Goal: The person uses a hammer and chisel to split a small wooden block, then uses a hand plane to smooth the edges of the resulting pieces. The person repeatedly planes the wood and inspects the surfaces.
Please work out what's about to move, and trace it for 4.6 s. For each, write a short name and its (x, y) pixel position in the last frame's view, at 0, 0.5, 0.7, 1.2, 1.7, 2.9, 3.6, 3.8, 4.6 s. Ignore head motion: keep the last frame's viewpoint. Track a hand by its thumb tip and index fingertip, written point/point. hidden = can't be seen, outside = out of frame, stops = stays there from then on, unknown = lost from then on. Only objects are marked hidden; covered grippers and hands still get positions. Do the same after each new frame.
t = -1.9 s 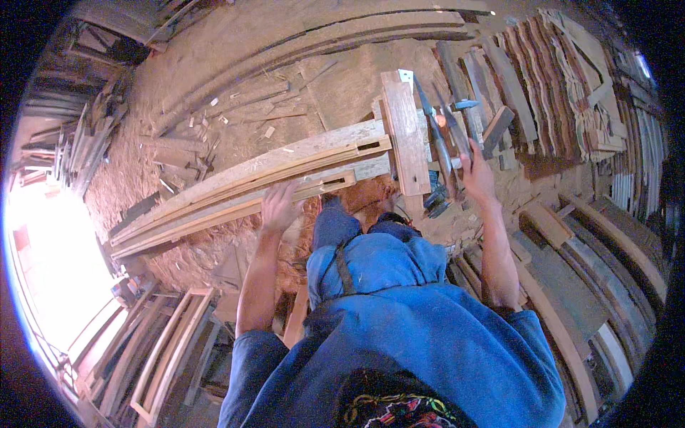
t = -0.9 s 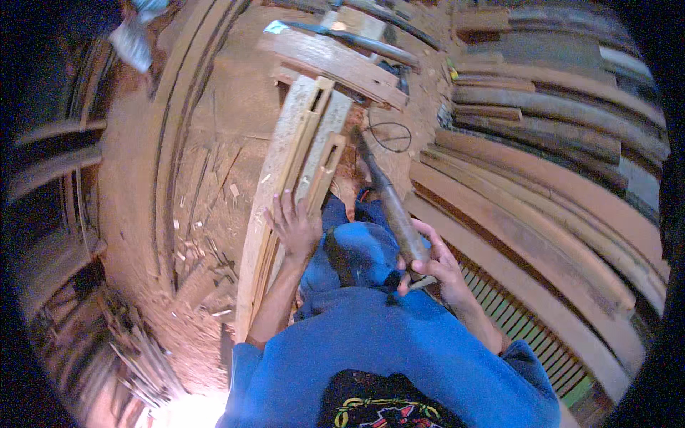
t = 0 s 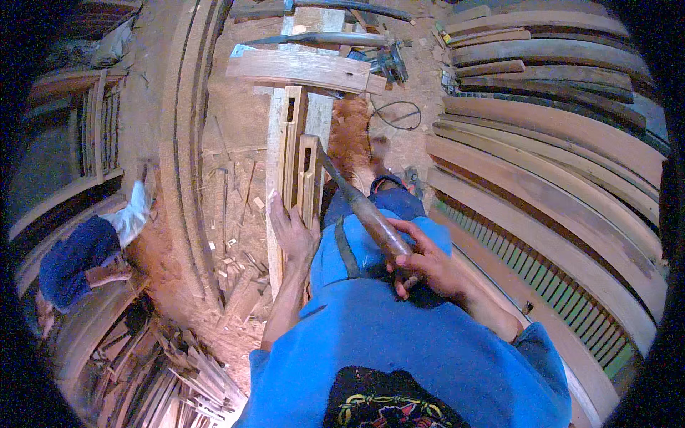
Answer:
wide chisel with thick wooden handle: (367, 212) (365, 213) (369, 214) (364, 224) (356, 221) (324, 205) (344, 218) (344, 223) (332, 217)
long wooden rail with mortise slot: (302, 241) (306, 243) (314, 241) (314, 232) (316, 232) (327, 231) (320, 226) (317, 227) (326, 232)
left hand: (311, 217)/(295, 208) (317, 221)/(299, 213) (324, 221)/(308, 210) (322, 220)/(307, 208) (323, 222)/(307, 206) (340, 230)/(318, 210) (325, 224)/(308, 208) (323, 226)/(306, 209) (335, 233)/(316, 215)
right hand: (393, 265)/(384, 223) (399, 264)/(388, 225) (403, 262)/(392, 225) (391, 262)/(383, 232) (374, 256)/(368, 225) (320, 256)/(339, 213) (354, 240)/(356, 225) (353, 244)/(354, 231) (325, 267)/(334, 242)

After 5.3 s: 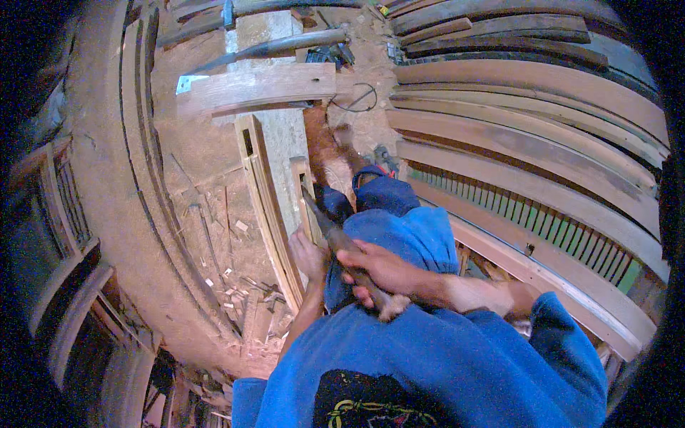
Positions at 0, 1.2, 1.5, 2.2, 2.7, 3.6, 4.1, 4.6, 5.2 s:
wide chisel with thick wooden handle: (345, 248) (343, 239) (335, 246) (352, 251) (351, 251) (347, 249) (347, 244) (344, 229) (347, 221)
left hand: (318, 238)/(301, 226) (332, 235)/(309, 225) (326, 238)/(308, 227) (318, 236)/(298, 228) (321, 234)/(302, 226) (324, 231)/(304, 226) (319, 233)/(307, 226) (320, 240)/(309, 224) (325, 234)/(309, 227)
right hand: (334, 254)/(334, 256) (334, 256)/(336, 250) (317, 256)/(319, 253) (342, 245)/(346, 255) (343, 244)/(341, 253) (340, 245)/(340, 252) (332, 232)/(329, 246) (333, 244)/(336, 245) (327, 210)/(327, 229)

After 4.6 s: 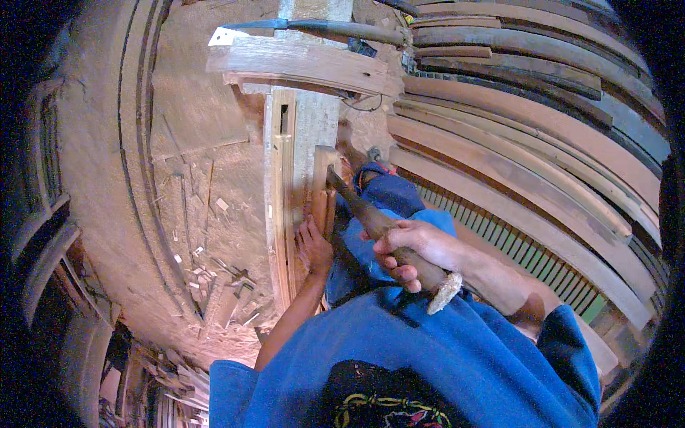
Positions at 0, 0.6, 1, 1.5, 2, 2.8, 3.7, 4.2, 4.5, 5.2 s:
wide chisel with thick wooden handle: (385, 231) (378, 222) (378, 238) (387, 227) (369, 227) (378, 244) (377, 247) (388, 235) (363, 234) (383, 242)
long wooden rail with mortise slot: (321, 229) (318, 230) (310, 233) (313, 231) (316, 233) (307, 238) (311, 232) (312, 230) (320, 230) (311, 233)
left hand: (316, 234)/(308, 216) (322, 228)/(307, 218) (316, 229)/(300, 221) (319, 229)/(304, 219) (320, 229)/(304, 221) (313, 236)/(297, 225) (318, 226)/(302, 218) (313, 233)/(302, 220) (323, 234)/(310, 218) (317, 228)/(303, 221)
right hand: (374, 245)/(372, 245) (359, 208)/(355, 226) (374, 225)/(370, 253) (374, 207)/(376, 242) (348, 200)/(343, 226) (369, 226)/(366, 261) (368, 228)/(367, 264) (374, 215)/(366, 243) (347, 213)/(343, 240) (381, 220)/(364, 246)

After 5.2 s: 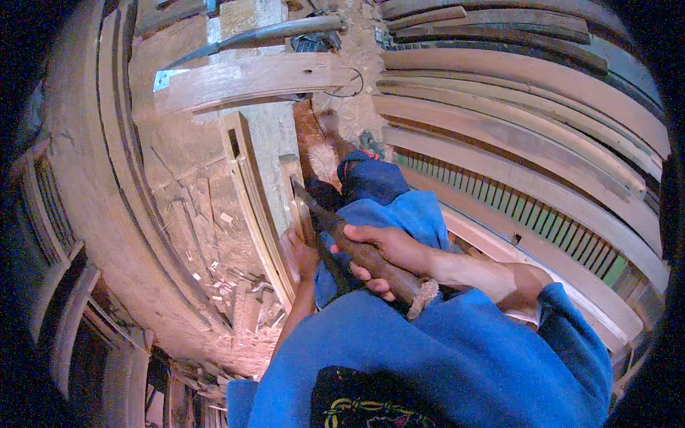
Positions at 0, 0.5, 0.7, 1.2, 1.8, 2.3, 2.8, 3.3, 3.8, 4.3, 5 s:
wide chisel with thick wooden handle: (355, 246) (358, 246) (357, 244) (324, 241) (343, 245) (327, 237) (325, 229) (341, 237) (352, 226) (358, 217) (349, 221)
long wooden rail with mortise slot: (304, 235) (304, 234) (308, 233) (298, 235) (297, 234) (295, 231) (298, 231) (303, 232) (307, 230) (311, 225) (314, 226)
right hand: (348, 224)/(336, 252) (339, 227)/(328, 256) (339, 224)/(334, 254) (309, 223)/(306, 249) (328, 227)/(324, 253) (308, 215)/(305, 240) (304, 208)/(303, 234) (306, 213)/(304, 238) (320, 206)/(316, 237) (323, 191)/(321, 224) (321, 197)/(319, 229)

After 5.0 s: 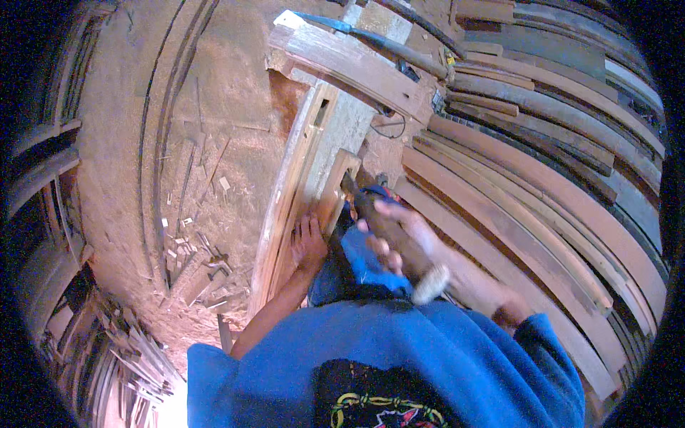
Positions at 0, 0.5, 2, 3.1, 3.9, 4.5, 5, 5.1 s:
wide chisel with thick wooden handle: (387, 229) (381, 242) (377, 22) hidden (374, 110) stops
long narrow chisel with wooden handle: (375, 39) (375, 39) (375, 39) (420, 49) (428, 122) (375, 266) (388, 145) (389, 150)
long wooden rail with mortise slot: (320, 229) (320, 228) (294, 280) (298, 295) (295, 308) (293, 298) (293, 303) (293, 303)
left hand: (319, 232)/(312, 214) (317, 233)/(313, 215) (306, 236)/(292, 224) (318, 219)/(297, 216) (422, 117)/(402, 103) (318, 221)/(296, 221) stops
right hand: (377, 198)/(359, 224) (368, 206)/(350, 232) (390, 34)/(386, 13) (479, 97)/(461, 55) (518, 146)/(470, 124) (425, 277)/(404, 276) (441, 111)/(436, 101) (445, 122)/(443, 111)

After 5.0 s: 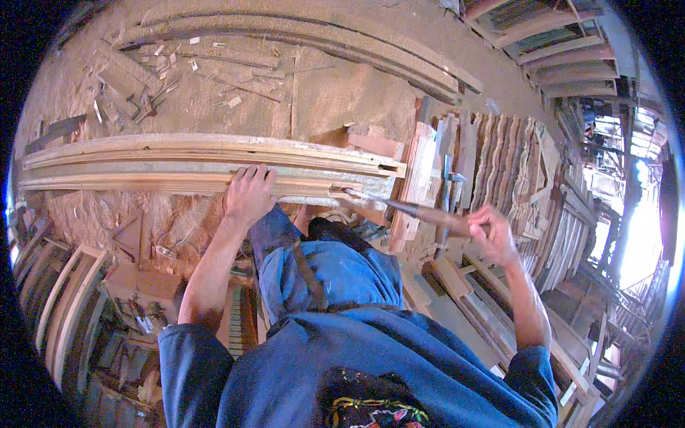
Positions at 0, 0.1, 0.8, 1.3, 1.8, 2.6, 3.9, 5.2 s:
right hand: (468, 222)/(470, 218) (467, 226)/(471, 222) (458, 232)/(457, 207) (407, 215)/(414, 198) (426, 215)/(433, 202) (396, 204)/(397, 193) (392, 204)/(404, 204) (366, 203)/(383, 207)

